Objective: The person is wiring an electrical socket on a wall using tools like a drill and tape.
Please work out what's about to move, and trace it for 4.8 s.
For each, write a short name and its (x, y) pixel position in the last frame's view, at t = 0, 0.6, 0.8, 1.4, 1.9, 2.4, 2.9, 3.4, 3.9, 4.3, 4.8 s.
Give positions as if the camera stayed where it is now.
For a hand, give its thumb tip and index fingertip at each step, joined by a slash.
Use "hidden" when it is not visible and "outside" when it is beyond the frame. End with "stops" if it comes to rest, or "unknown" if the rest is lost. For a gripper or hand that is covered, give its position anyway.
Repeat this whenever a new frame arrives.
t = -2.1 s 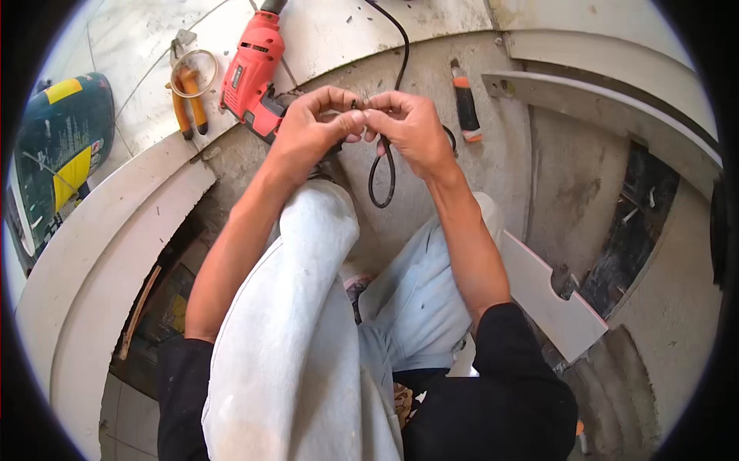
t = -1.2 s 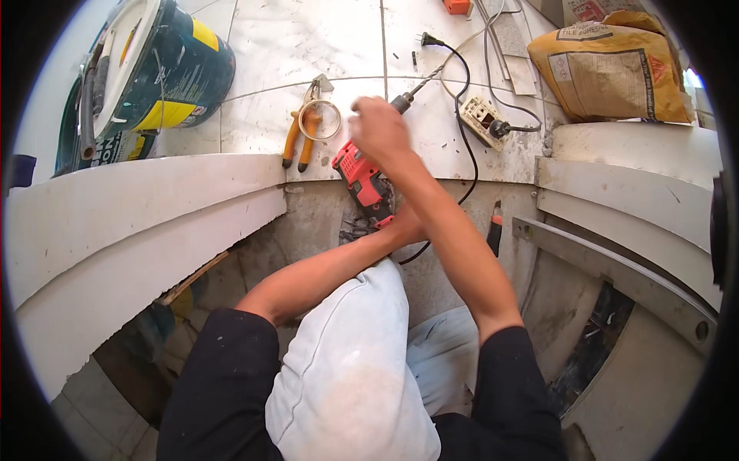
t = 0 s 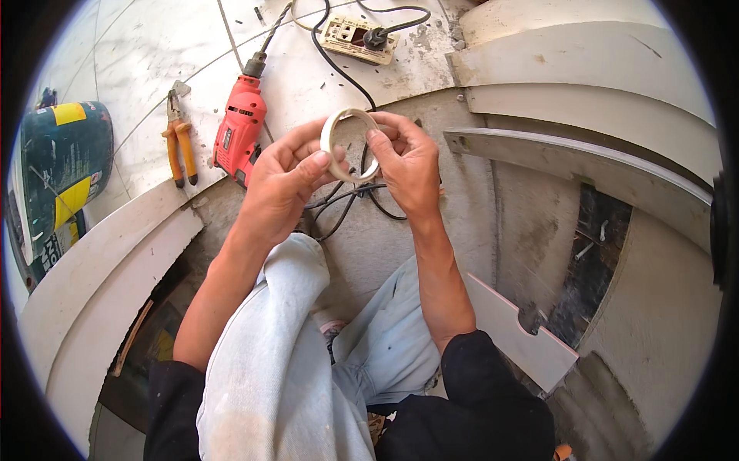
roll of white tape: (351, 145) (340, 115) (350, 116) (357, 139) (343, 133) (325, 173) (319, 196) (326, 190) (298, 176) (303, 187) (349, 165)
left hand: (329, 157)/(340, 131) (317, 111)/(321, 104) (323, 125)/(312, 96) (334, 123)/(329, 115) (325, 119)/(323, 91) (326, 140)/(345, 127) (337, 168)/(339, 170) (337, 172)/(331, 165) (296, 138)/(298, 147) (286, 158)/(294, 151) (342, 129)/(350, 101)
right hand: (371, 132)/(371, 119) (350, 145)/(335, 143) (355, 149)/(346, 145) (360, 168)/(360, 162) (348, 163)/(340, 164) (370, 152)/(364, 119) (353, 161)/(356, 158) (352, 151)/(360, 153) (510, 249)/(527, 261) (470, 90)/(465, 87) (371, 149)/(355, 133)

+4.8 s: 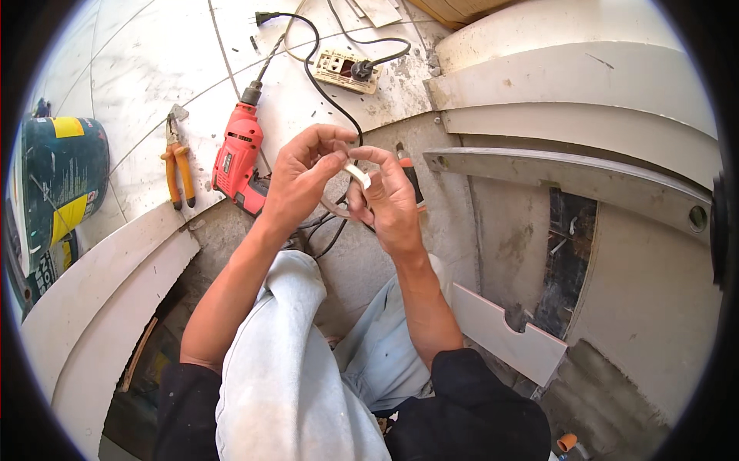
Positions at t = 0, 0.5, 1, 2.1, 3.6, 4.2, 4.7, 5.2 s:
roll of white tape: (349, 187) (346, 192) (364, 177) (370, 138) (376, 213) (398, 218) (378, 225) (379, 261)
left hand: (339, 155)/(345, 130) (354, 175)/(349, 157) (269, 96)/(269, 96) (353, 144)/(346, 115) (468, 207)/(480, 185) (382, 227)/(383, 189) (377, 208)/(374, 199) (362, 202)/(364, 197)
right hand: (366, 172)/(350, 158) (363, 163)/(355, 155) (374, 165)/(371, 155) (362, 156)/(359, 150) (376, 216)/(378, 203) (410, 239)/(410, 222) (377, 248)/(386, 229) (376, 241)/(371, 221)

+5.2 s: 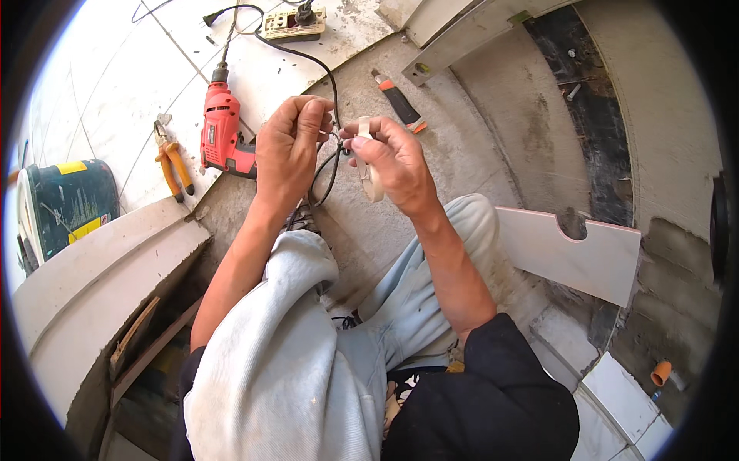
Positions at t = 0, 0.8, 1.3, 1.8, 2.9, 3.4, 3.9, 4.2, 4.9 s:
roll of white tape: (369, 171) (383, 179) (391, 181) (390, 190) (389, 190) (382, 187) (384, 182) (380, 185) (337, 217)
left hand: (325, 109)/(331, 108) (351, 136)/(349, 138) (346, 135)/(346, 128) (354, 144)/(354, 134) (353, 144)/(356, 134) (354, 147)/(355, 139) (294, 120)/(300, 117) (351, 142)/(353, 131) (325, 140)/(329, 125)
right hand: (354, 143)/(349, 133) (361, 145)/(348, 148) (370, 136)/(362, 135) (369, 143)/(365, 141) (371, 142)/(368, 144) (369, 146)/(368, 145) (377, 140)/(372, 142) (369, 144)/(366, 145) (336, 180)/(330, 184)

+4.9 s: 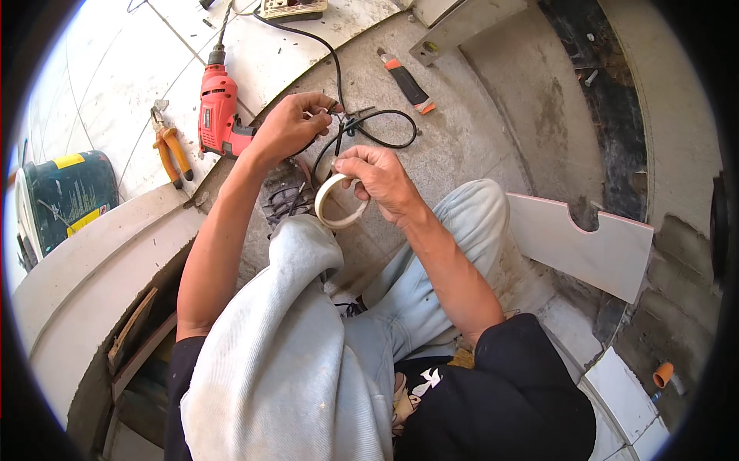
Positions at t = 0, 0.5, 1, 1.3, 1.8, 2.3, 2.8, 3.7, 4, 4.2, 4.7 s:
roll of white tape: (342, 201) (355, 147) (365, 120) (368, 129) (356, 147) (343, 155) (338, 199) (323, 251) (333, 254) (323, 244) (187, 93)
black drill power cord: (344, 122) (341, 110) (350, 108) stops
torn strip of white tape: hidden hidden hidden hidden hidden hidden hidden hidden (368, 231) (419, 242) (396, 157)
left hand: (329, 120)/(333, 104) (319, 103)/(310, 87) (358, 137)/(356, 140) (363, 149)/(350, 148) (378, 160)/(372, 119) (360, 172)/(347, 108) (347, 210)/(350, 160) (329, 223)/(331, 223) (338, 235)/(346, 228) (317, 225)/(324, 218) (155, 102)/(147, 102)
right hand: (340, 161)/(334, 166) (366, 121)/(359, 124) (405, 91)/(398, 89) (415, 87)/(408, 84) (435, 92)/(420, 83) (388, 131)/(381, 105) (368, 200)/(372, 192) (351, 230)/(348, 228) (376, 228)/(372, 227) (402, 231)/(401, 228) (402, 150)/(392, 144)

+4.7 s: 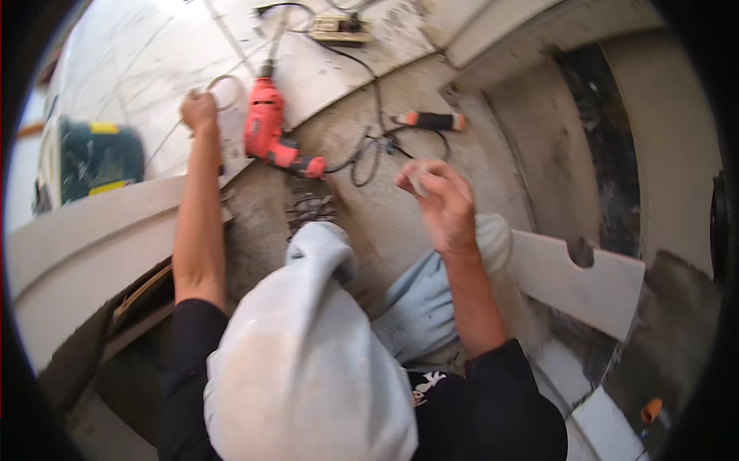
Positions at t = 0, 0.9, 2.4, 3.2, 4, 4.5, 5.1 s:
torn strip of white tape: (416, 182) (405, 147) (370, 151) (368, 173) (363, 141) (364, 144) (357, 143)
left hand: (192, 94)/(184, 92) (366, 155)/(369, 169) (351, 141)/(345, 155) (357, 134)/(362, 117) (353, 140)/(346, 131) (355, 144)/(346, 136) (349, 147)/(344, 138)
right hand: (422, 177)/(413, 170) (414, 149)/(408, 143) (397, 168)/(395, 148) (373, 162)/(371, 163) (372, 140)/(371, 137) (375, 138)/(372, 138) (359, 146)/(355, 146)

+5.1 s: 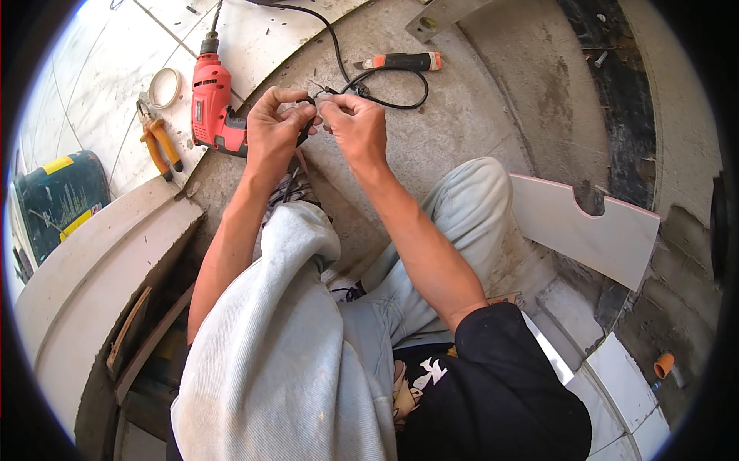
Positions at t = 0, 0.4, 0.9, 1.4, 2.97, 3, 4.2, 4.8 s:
black drill power cord: (335, 92) (334, 91) (334, 94) (335, 102) (330, 109) stops
torn strip of white tape: (320, 101) (319, 101) (326, 114) (331, 111) (334, 117) (334, 117) (330, 96) (320, 91)
left hand: (311, 108)/(304, 98) (311, 107)/(304, 96) (313, 106)/(307, 100) (319, 106)/(311, 101) (325, 109)/(320, 99) (325, 108)/(319, 100) (324, 107)/(319, 98) (317, 95)/(316, 75)
right hand: (323, 103)/(319, 105) (320, 102)/(315, 102) (327, 102)/(324, 112) (346, 97)/(336, 83) (339, 111)/(325, 85) (339, 111)/(325, 85) (332, 103)/(329, 93) (327, 102)/(329, 92)

